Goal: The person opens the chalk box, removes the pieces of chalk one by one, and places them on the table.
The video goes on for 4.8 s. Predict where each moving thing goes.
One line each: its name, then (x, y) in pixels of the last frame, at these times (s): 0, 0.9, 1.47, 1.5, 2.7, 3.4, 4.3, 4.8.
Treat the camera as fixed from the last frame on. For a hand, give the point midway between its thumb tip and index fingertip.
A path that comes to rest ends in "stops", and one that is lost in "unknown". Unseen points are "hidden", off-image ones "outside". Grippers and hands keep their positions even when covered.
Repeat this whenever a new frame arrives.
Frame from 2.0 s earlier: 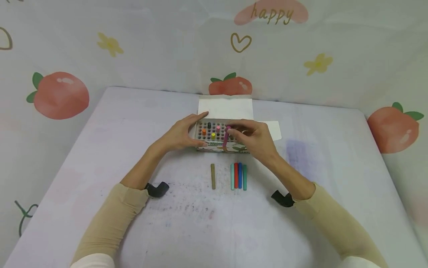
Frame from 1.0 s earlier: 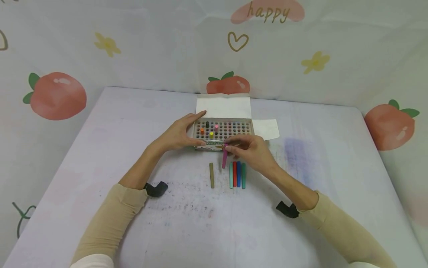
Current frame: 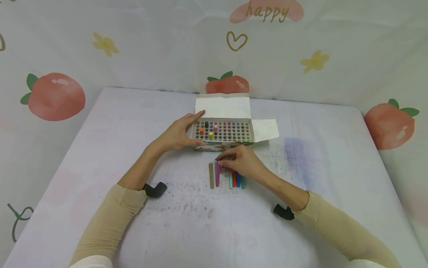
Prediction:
right hand: (216, 163) (217, 163) (216, 160) (217, 160) (221, 135) (219, 125) (213, 128) (213, 127)

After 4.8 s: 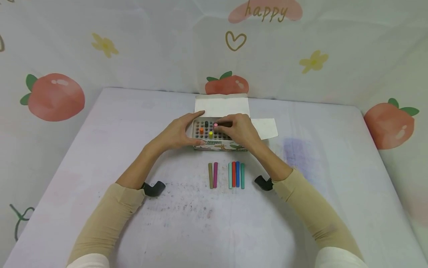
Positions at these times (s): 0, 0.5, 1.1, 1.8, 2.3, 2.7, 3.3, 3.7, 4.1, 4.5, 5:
light pink chalk stick: (215, 127) (216, 126) (216, 124) (220, 127) (223, 134) (226, 140) (226, 153) (226, 158) (224, 166) (224, 171) (222, 173)
right hand: (213, 127) (213, 125) (214, 120) (218, 119) (221, 124) (223, 129) (223, 142) (223, 148) (222, 155) (221, 161) (220, 163)

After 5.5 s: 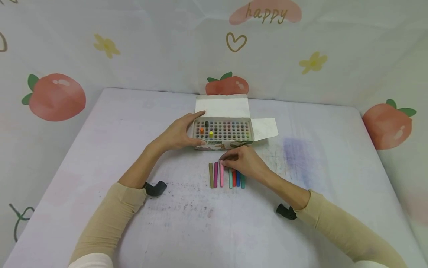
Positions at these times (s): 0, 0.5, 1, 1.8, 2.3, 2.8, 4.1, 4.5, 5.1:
right hand: (219, 163) (221, 163) (219, 159) (217, 141) (215, 131) (213, 130) (209, 136) (208, 133) (210, 132)

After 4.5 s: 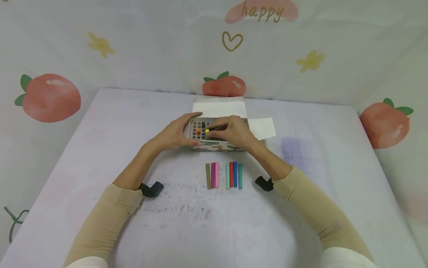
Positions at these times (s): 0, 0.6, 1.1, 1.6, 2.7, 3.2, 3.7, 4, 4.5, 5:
yellow chalk stick: (207, 133) (208, 133) (207, 131) (210, 130) (223, 149) (227, 160) (223, 170) (222, 173) stops
right hand: (205, 133) (206, 132) (206, 127) (208, 125) (223, 142) (226, 152) (222, 161) (221, 164) stops

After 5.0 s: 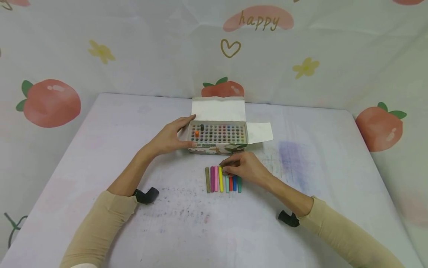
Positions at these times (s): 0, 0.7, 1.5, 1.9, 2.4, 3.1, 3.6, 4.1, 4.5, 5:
right hand: (220, 169) (221, 154) (218, 134) (212, 129) (205, 127) (201, 127) (200, 127) (200, 124) (201, 119) (205, 115)

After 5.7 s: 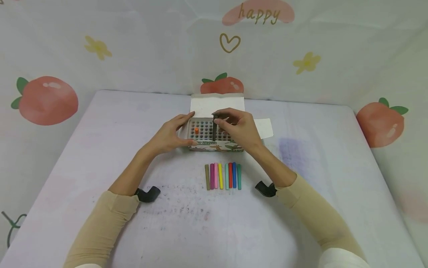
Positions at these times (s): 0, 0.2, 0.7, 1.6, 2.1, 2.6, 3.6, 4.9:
black chalk stick: (215, 128) (216, 132) (219, 141) (225, 159) (226, 166) (226, 172) (224, 176) (224, 176)
right hand: (212, 118) (214, 122) (217, 130) (223, 148) (224, 157) (223, 161) (223, 162) (216, 132)

